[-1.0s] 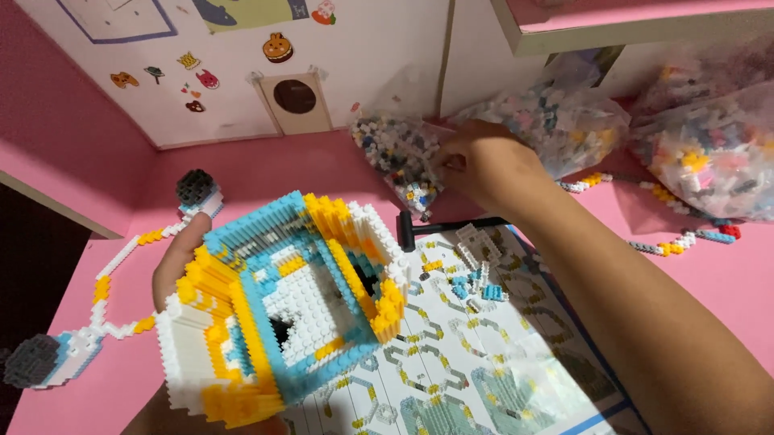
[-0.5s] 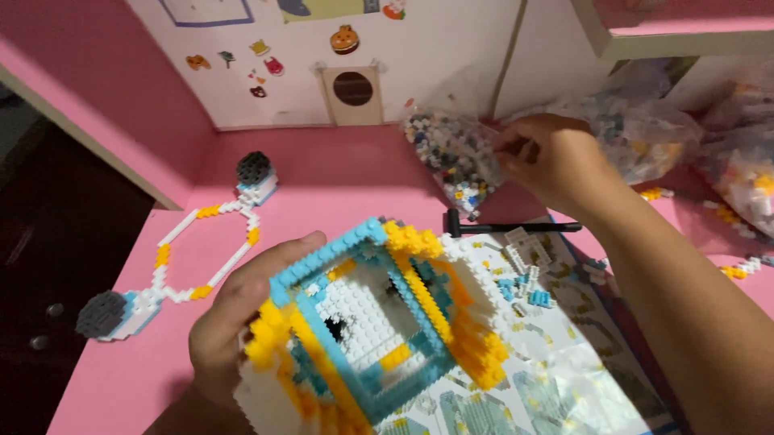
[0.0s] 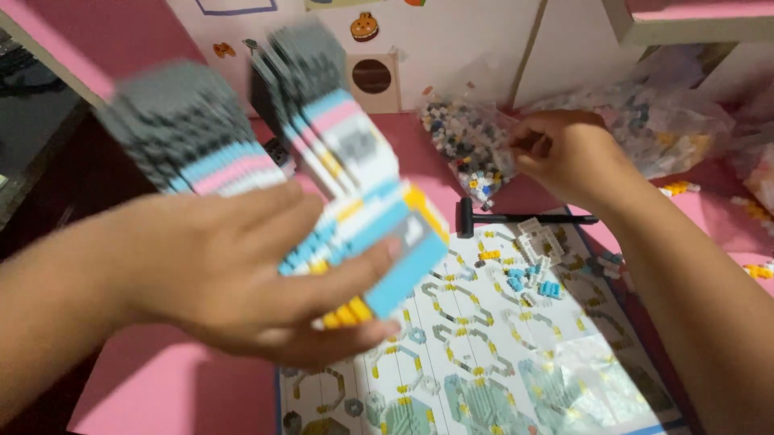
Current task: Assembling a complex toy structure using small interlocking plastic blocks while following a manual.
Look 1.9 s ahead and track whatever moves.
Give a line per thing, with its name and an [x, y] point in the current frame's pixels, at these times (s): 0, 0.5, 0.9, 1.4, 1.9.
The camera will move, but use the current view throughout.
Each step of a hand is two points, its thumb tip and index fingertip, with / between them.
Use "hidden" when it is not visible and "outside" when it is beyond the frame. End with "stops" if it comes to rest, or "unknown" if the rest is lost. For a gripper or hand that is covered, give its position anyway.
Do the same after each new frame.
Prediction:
blue, yellow and white block structure: [296, 193] [371, 197] [372, 225] [398, 260] [390, 257]
left hand: [390, 345]/[401, 256] [369, 327]/[259, 121] [361, 338]/[286, 161] [368, 368]/[326, 208] [355, 358]/[361, 356]
right hand: [518, 157]/[508, 150] [526, 134]/[520, 124] [513, 115]/[507, 110] [554, 164]/[552, 140] [442, 348]/[409, 345]

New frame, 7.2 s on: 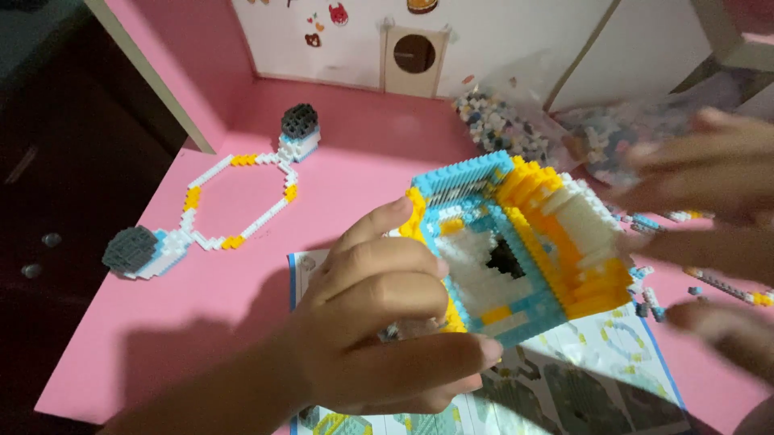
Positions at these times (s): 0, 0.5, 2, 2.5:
blue, yellow and white block structure: [502, 256] [440, 216] stops
small black mallet: hidden [559, 227] [551, 268] [679, 251]
left hand: [481, 364]/[488, 348] [439, 312]/[440, 293] [439, 298]/[362, 176] [466, 311]/[370, 182]
right hand: [678, 323]/[615, 236] [634, 237]/[611, 234] [640, 218]/[608, 196] [627, 199]/[601, 187]

